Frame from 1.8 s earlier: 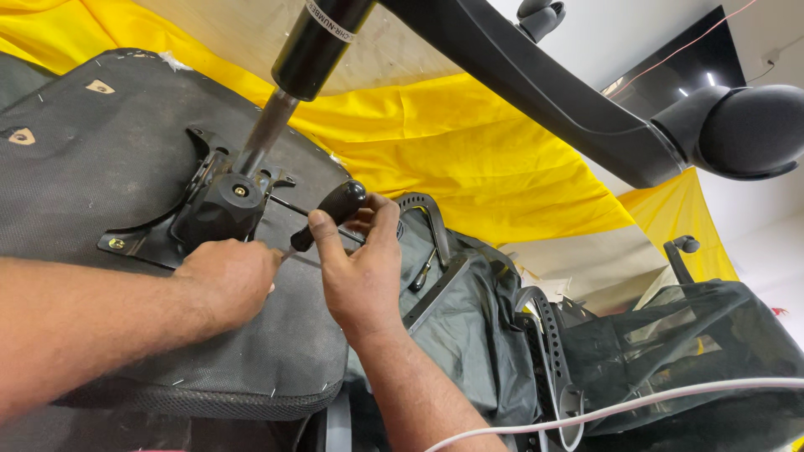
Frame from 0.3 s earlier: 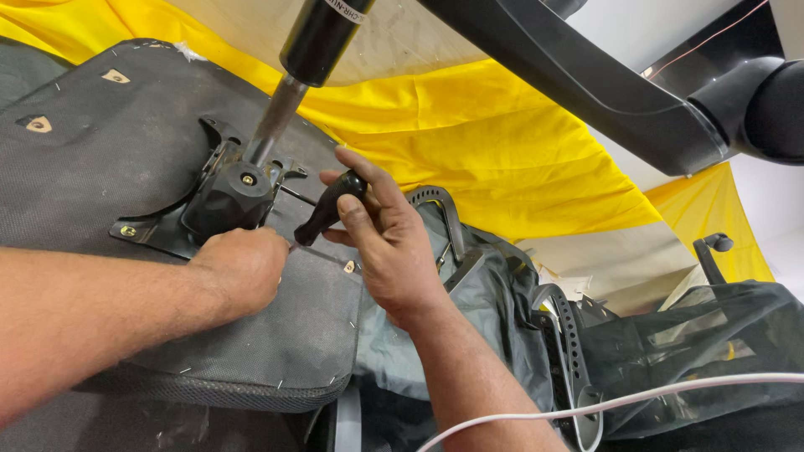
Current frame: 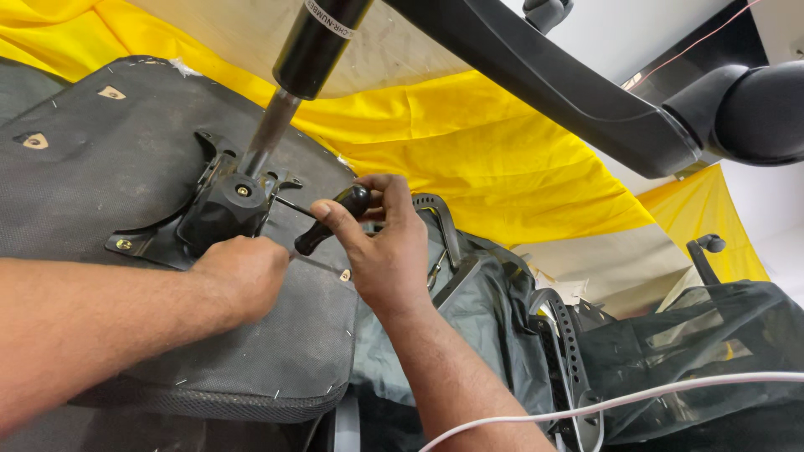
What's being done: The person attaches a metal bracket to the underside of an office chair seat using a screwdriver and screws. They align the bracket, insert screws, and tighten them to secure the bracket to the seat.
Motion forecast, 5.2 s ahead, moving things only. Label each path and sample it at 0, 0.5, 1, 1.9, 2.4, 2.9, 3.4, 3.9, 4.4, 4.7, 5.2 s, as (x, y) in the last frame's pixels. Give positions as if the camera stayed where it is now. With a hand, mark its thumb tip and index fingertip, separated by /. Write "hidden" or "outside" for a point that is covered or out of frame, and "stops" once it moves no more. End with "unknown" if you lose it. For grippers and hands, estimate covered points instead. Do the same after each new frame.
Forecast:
left hand: (260, 280)/(265, 279) (253, 283)/(256, 280) (254, 280)/(259, 278) (251, 288)/(264, 282) (255, 293)/(267, 282) (272, 292)/(263, 280) (249, 295)/(259, 290) (260, 293)/(259, 288) (251, 293)/(261, 287) stops
right hand: (320, 209)/(362, 187) (328, 212)/(358, 183) (323, 214)/(350, 171) (337, 228)/(340, 181) (320, 215)/(354, 186) (322, 213)/(346, 167) (330, 211)/(341, 160) (329, 224)/(342, 170) (316, 218)/(359, 182) (323, 224)/(348, 167) (333, 210)/(361, 159)

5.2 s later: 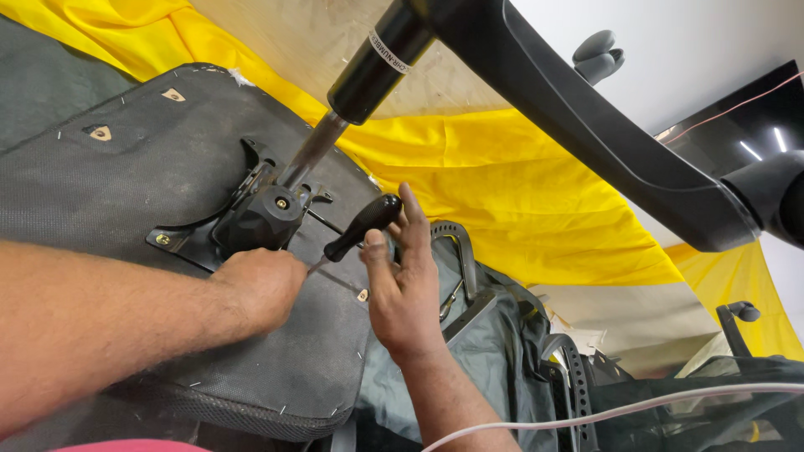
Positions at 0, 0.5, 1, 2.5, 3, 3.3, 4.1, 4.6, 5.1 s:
right hand: (368, 233)/(403, 186) (353, 234)/(390, 198) (348, 234)/(388, 203) (346, 232)/(382, 217) (362, 232)/(385, 207) (363, 241)/(371, 189) (363, 231)/(374, 178) (366, 232)/(374, 188) (370, 231)/(379, 199)

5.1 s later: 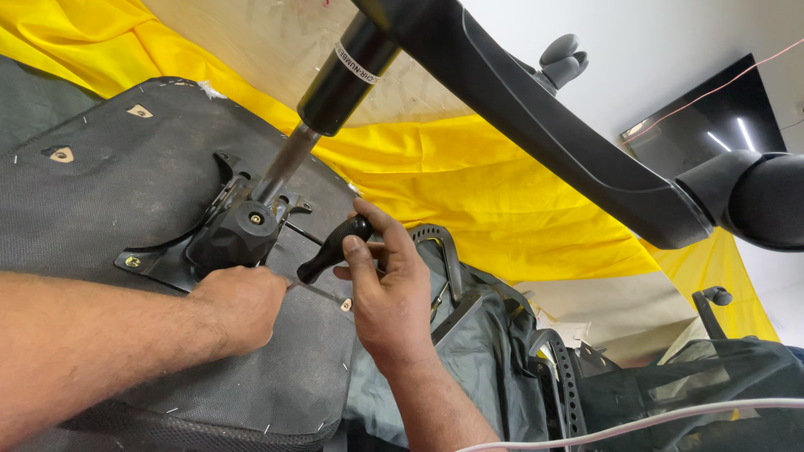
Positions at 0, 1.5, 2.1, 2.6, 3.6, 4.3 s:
right hand: (346, 239)/(354, 205) (331, 238)/(356, 209) (341, 242)/(349, 202) (329, 245)/(355, 220) (321, 241)/(351, 208) (309, 238)/(339, 204)

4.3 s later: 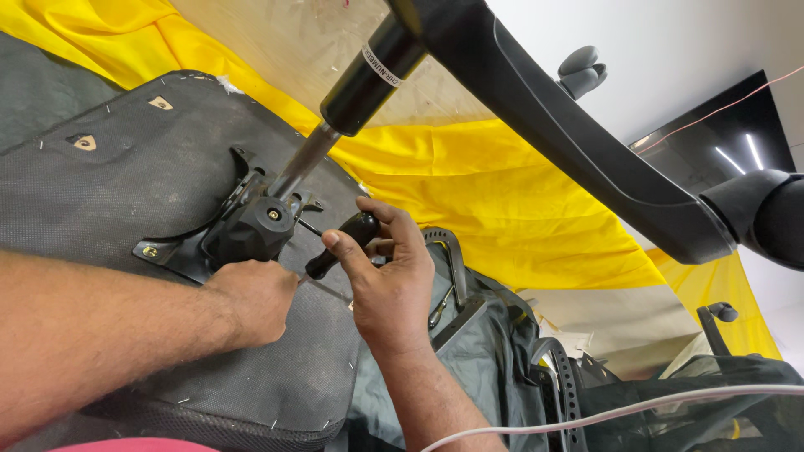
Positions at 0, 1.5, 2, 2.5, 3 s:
right hand: (327, 235)/(357, 204) (335, 243)/(355, 203) (339, 257)/(365, 207) (331, 261)/(362, 212) (329, 254)/(359, 208)

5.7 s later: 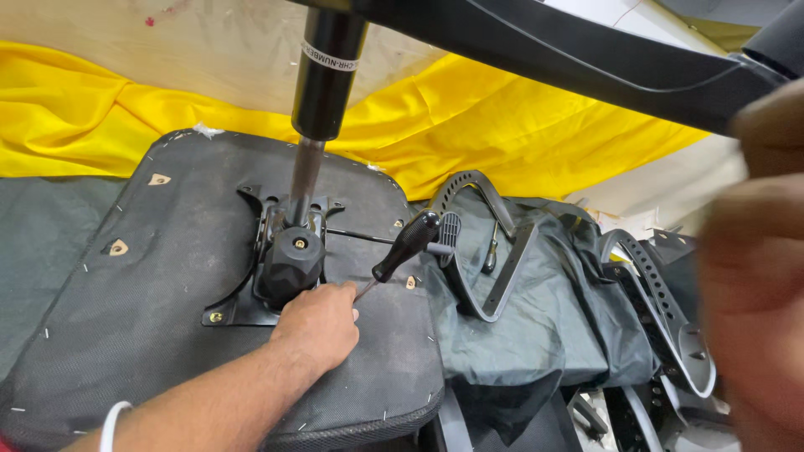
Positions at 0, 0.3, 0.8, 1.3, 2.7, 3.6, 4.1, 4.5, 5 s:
black-handled screwdriver: (396, 256) (380, 253) (374, 251) (376, 252) (380, 283) (374, 298) (386, 320) (372, 343) (371, 351)
black chair tension knob: (295, 256) (295, 256) (295, 256) (295, 256) (332, 266) (306, 249) (308, 252) (314, 252) (311, 260)
left hand: (352, 314)/(346, 308) (354, 311)/(346, 296) (356, 313)/(346, 303) (357, 313)/(343, 302) (335, 299)/(331, 229) (328, 283)/(322, 242) (332, 272)/(313, 236) (337, 260)/(313, 234) (338, 282)/(330, 242)
right hand: outside (409, 226)/(411, 206) (383, 240)/(374, 196) (380, 258)/(383, 204) (364, 247)/(387, 233) (335, 290)/(329, 256) (331, 300)/(325, 278) (319, 311)/(320, 290) (304, 313)/(310, 295)

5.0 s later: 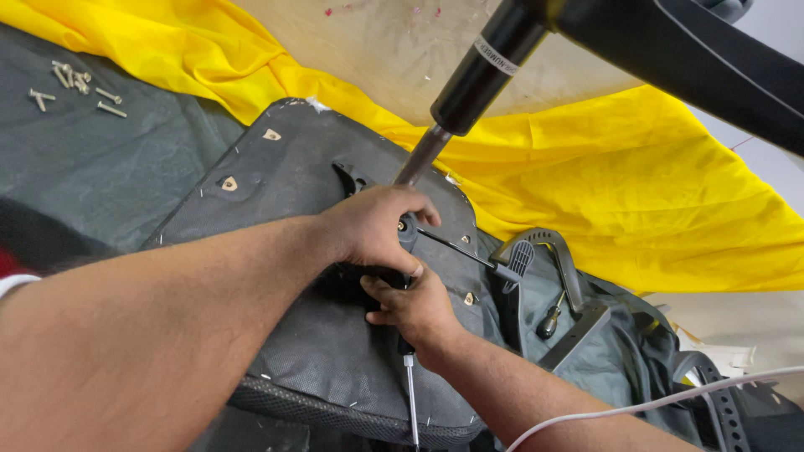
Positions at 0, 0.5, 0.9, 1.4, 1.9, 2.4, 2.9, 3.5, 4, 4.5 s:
black-handled screwdriver: (407, 349) (398, 351) (400, 348) (400, 349) (395, 346) (399, 347) (398, 361) (401, 368) (384, 374) (395, 371)
black chair tension knob: (402, 232) (405, 222) (401, 226) (413, 219) (407, 221) (402, 218) (410, 221) (401, 220) (398, 225) (404, 227)
left hand: (415, 265)/(424, 226) (421, 229)/(414, 205) (411, 257)/(424, 230) (426, 227)/(414, 210) (417, 240)/(415, 224) (424, 240)/(421, 211) (415, 242)/(418, 224) (416, 256)/(424, 207) (423, 240)/(410, 220) (417, 260)/(427, 227)
right hand: (365, 280)/(374, 268) (375, 273)/(378, 250) (358, 272)/(371, 255) (380, 263)/(374, 244) (362, 264)/(379, 252) (357, 267)/(379, 254) (365, 266)/(381, 256) (353, 264)/(378, 252) (372, 269)/(366, 250) (347, 266)/(379, 264)

